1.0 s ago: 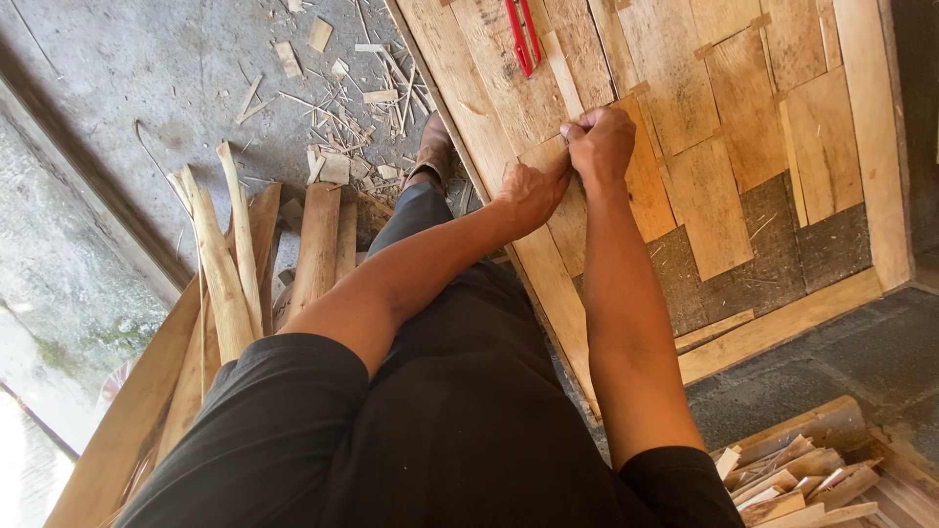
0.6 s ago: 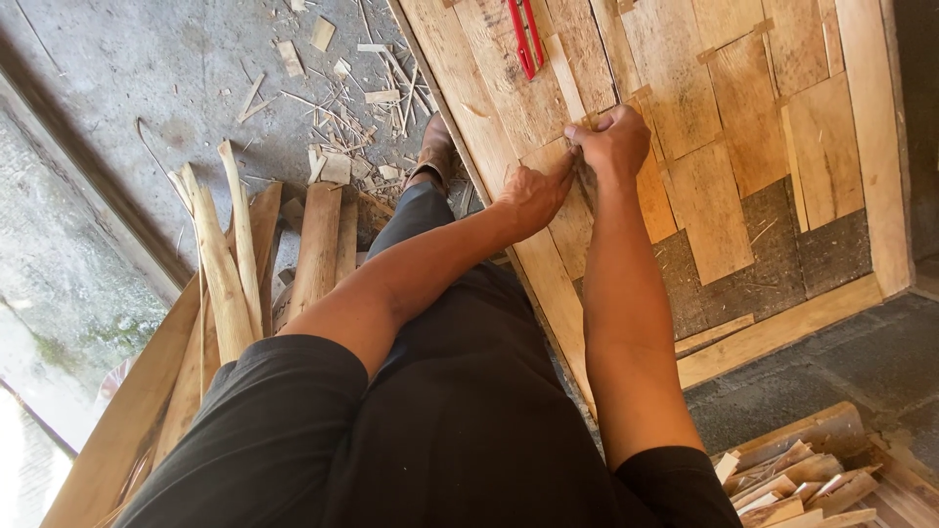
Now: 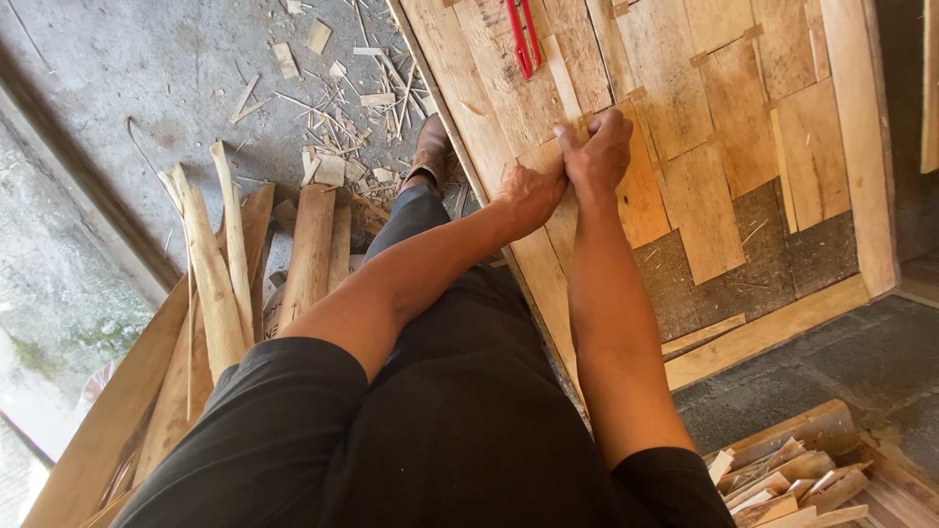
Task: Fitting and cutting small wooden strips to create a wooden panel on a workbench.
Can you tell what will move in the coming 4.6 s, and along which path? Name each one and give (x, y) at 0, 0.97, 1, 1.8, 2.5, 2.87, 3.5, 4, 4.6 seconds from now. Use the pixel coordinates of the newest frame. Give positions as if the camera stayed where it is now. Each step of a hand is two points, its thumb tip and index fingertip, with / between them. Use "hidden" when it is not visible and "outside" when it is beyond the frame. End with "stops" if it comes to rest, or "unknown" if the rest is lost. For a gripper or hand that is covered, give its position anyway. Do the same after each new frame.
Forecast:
small strip of brown tape: (575, 129) (592, 240) (591, 241) (567, 219) (576, 174) (572, 173) (572, 171) stops
left hand: (540, 198)/(561, 170) (572, 194)/(584, 156) (580, 194)/(589, 156) (580, 181)/(580, 141) (549, 218)/(561, 189) (543, 213)/(557, 189) (547, 220)/(556, 199) stops
right hand: (559, 130)/(596, 129) (584, 230)/(586, 224) (582, 231)/(583, 225) (571, 217)/(568, 223) (589, 168)/(594, 169) (583, 166)/(589, 169) (584, 165)/(588, 169) (600, 166)/(593, 165) (584, 160)/(599, 169)

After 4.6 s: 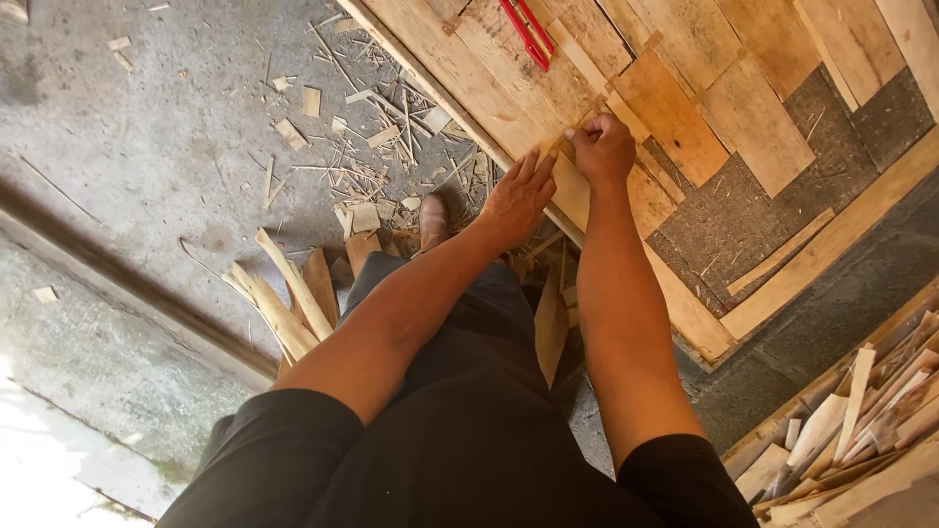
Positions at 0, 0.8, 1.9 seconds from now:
small strip of brown tape: (562, 142) (567, 161) (550, 183)
left hand: (541, 204)/(548, 174) (525, 221)/(545, 185) (534, 234)/(537, 203)
right hand: (567, 132)/(585, 136) (559, 162)/(587, 150) (597, 356)/(600, 348)

